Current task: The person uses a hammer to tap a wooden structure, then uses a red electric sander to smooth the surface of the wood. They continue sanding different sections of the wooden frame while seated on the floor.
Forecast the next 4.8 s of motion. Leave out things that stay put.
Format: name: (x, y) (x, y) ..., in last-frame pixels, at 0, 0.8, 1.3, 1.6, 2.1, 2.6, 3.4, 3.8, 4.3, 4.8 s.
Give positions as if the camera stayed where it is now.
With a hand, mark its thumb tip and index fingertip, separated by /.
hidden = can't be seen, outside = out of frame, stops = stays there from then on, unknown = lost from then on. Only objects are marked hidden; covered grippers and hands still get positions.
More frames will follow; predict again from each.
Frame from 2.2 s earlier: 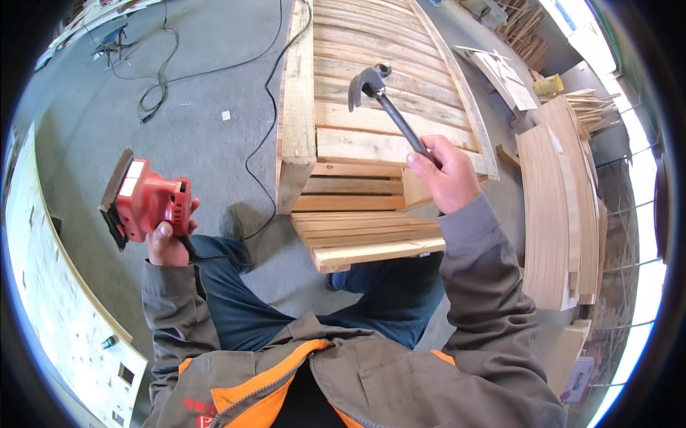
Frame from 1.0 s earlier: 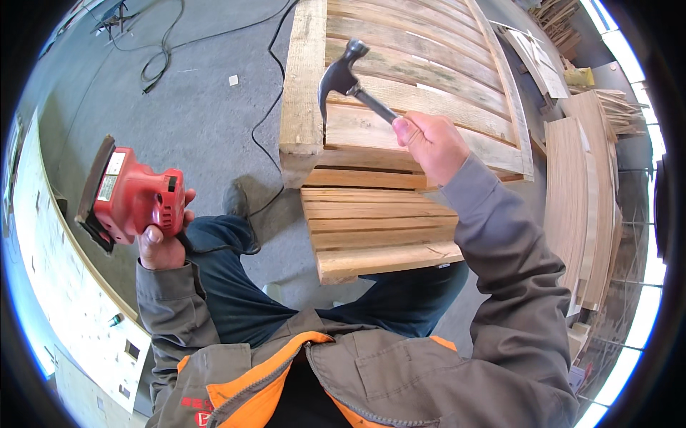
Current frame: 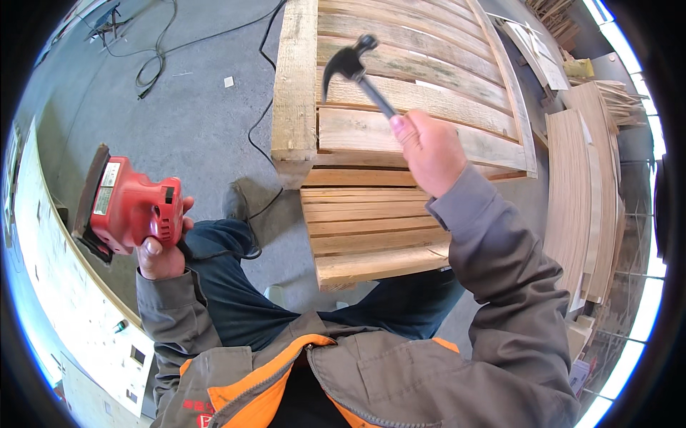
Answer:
claw hammer: (371, 92) (360, 104) (370, 94) (359, 116) (359, 113) (357, 117) (358, 100) (378, 78) (362, 96) (362, 122)
right hand: (392, 121)/(406, 136) (389, 129)/(403, 135) (391, 126)/(407, 135) (385, 136)/(402, 143) (386, 134)/(402, 143) (384, 134)/(402, 141) (386, 129)/(404, 137) (396, 119)/(410, 128) (393, 123)/(406, 129) (385, 142)/(400, 145)

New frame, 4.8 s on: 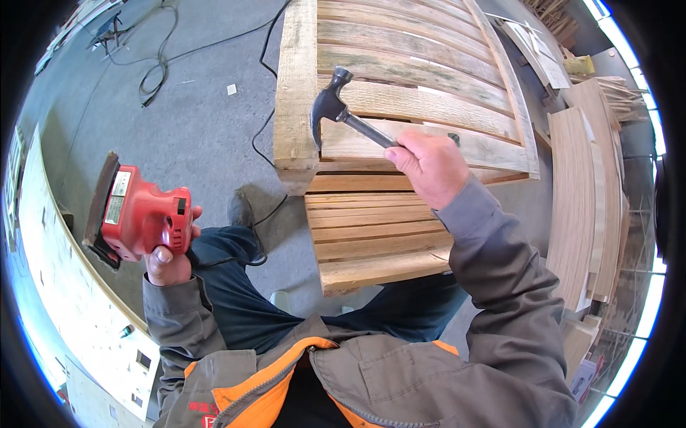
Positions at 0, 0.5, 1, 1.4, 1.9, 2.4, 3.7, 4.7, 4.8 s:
claw hammer: (363, 127) (360, 121) (456, 64) (465, 77) (480, 91) stops
red electric sander: (139, 214) (139, 215) (143, 211) (160, 207) (225, 251) (242, 260) (248, 210) (214, 177) (210, 168)
left hand: (165, 252)/(159, 191) (166, 253)/(160, 192) (168, 250)/(161, 189) (182, 252)/(187, 187) (250, 328)/(266, 223) (264, 313)/(259, 241) (283, 265)/(262, 259) (220, 215)/(162, 172) (208, 203)/(162, 153)
right hand: (386, 146)/(401, 149) (392, 140)/(405, 142) (469, 85)/(476, 81) (490, 79)/(497, 62) (305, 331)/(336, 242) (262, 321)/(291, 240) (273, 258)/(294, 208) (212, 280)/(237, 209) (231, 289)/(249, 225)

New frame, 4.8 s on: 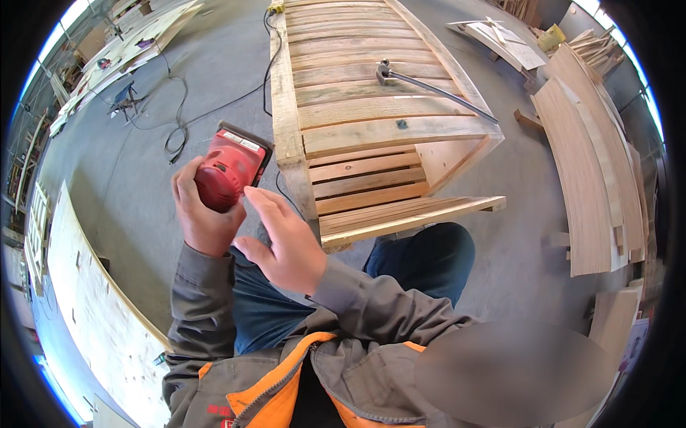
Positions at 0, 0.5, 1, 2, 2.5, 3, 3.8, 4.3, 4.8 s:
red electric sander: (230, 167) (276, 127) (315, 125) (308, 126) (357, 119) (339, 120) (375, 115) (371, 114) (369, 118)
left hand: (230, 194)/(201, 155) (253, 134)/(264, 88) (304, 134)/(324, 88) (299, 121)/(308, 88) (351, 113)/(362, 82) (333, 113)/(342, 82) (369, 110)/(380, 81) (364, 105)/(377, 79) (360, 114)/(375, 84)
right hand: (244, 240)/(254, 189) (417, 284)/(423, 267) (436, 277)/(443, 266) (439, 275)/(447, 265) (458, 265)/(464, 258) stops

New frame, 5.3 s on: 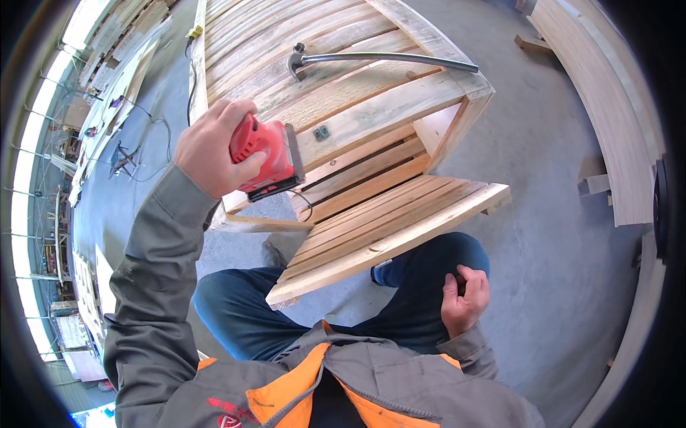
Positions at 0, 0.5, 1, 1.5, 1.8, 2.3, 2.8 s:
red electric sander: (266, 156) (281, 131) (278, 122) (291, 105) (293, 94) (286, 95) (284, 102)
left hand: (253, 152)/(252, 109) (269, 124)/(270, 84) (256, 127)/(279, 84) (266, 106)/(301, 71) (274, 95)/(301, 58) (277, 87)/(281, 51) (277, 87)/(264, 58)

